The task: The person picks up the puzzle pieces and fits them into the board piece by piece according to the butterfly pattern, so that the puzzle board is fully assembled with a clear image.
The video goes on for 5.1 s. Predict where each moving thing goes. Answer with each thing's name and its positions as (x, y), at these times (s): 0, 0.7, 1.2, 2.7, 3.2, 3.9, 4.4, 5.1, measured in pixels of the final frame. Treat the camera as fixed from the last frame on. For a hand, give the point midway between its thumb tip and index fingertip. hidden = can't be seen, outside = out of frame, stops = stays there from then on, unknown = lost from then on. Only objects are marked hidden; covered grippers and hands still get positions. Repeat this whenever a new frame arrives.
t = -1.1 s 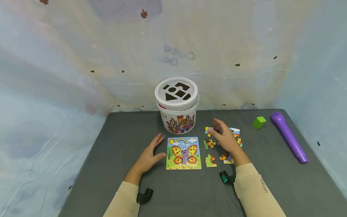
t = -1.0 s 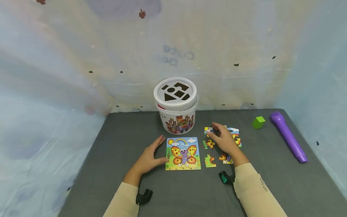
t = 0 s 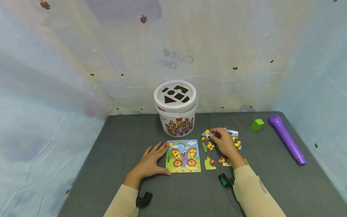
sun corner puzzle piece: (207, 134) (189, 146) (180, 146) (172, 145) stops
right hand: (208, 134) (191, 143) (182, 148) (172, 159) (170, 159) (179, 146) (211, 125) (233, 122)

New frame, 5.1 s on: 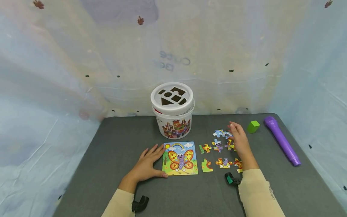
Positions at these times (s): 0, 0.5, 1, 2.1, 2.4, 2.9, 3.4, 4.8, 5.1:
blue rainbow puzzle piece: (219, 133) (219, 133) (217, 135) (217, 132) (208, 135) (190, 144) (179, 149) stops
right hand: (230, 123) (221, 133) (220, 136) (219, 132) (211, 133) (193, 142) (183, 148) (178, 147) (194, 134)

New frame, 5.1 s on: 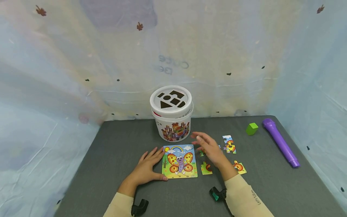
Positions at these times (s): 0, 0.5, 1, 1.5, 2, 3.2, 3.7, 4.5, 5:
cloud corner puzzle piece: (227, 139) (227, 139) (227, 139) (227, 139) (227, 138) (192, 148) (189, 149) stops
right hand: (193, 136) (225, 123) (236, 123) (228, 134) (228, 136) (192, 145) (189, 147) (184, 157) (183, 159)

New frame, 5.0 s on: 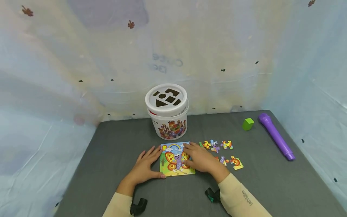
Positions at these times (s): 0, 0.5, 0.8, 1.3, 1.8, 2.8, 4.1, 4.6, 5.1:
tree and yellow wing puzzle piece: (205, 145) (205, 145) (205, 145) (204, 145) (204, 143) (175, 157) (167, 157) stops
right hand: (181, 157) (197, 136) (209, 130) (203, 144) (204, 142) (177, 158) (166, 164) (163, 170) (163, 172)

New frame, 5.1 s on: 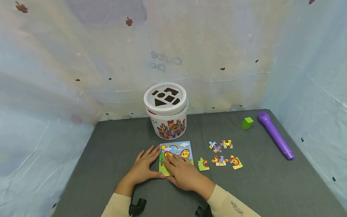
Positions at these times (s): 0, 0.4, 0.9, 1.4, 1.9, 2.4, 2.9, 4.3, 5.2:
purple butterfly face puzzle piece: (215, 146) (215, 146) (215, 146) (215, 146) (215, 146) (215, 146) (215, 146) (214, 149) (197, 156)
right hand: (162, 172) (163, 171) (163, 170) (164, 165) (176, 153) (206, 139) (223, 132) (212, 149) (197, 155)

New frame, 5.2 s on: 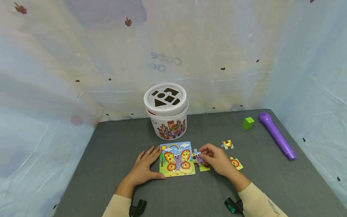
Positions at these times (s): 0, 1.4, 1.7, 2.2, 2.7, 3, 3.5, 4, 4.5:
purple butterfly face puzzle piece: (198, 157) (177, 158) stops
right hand: (197, 155) (174, 163) (174, 168) (174, 168) (173, 167) (178, 157) (206, 140) (234, 133) (228, 142)

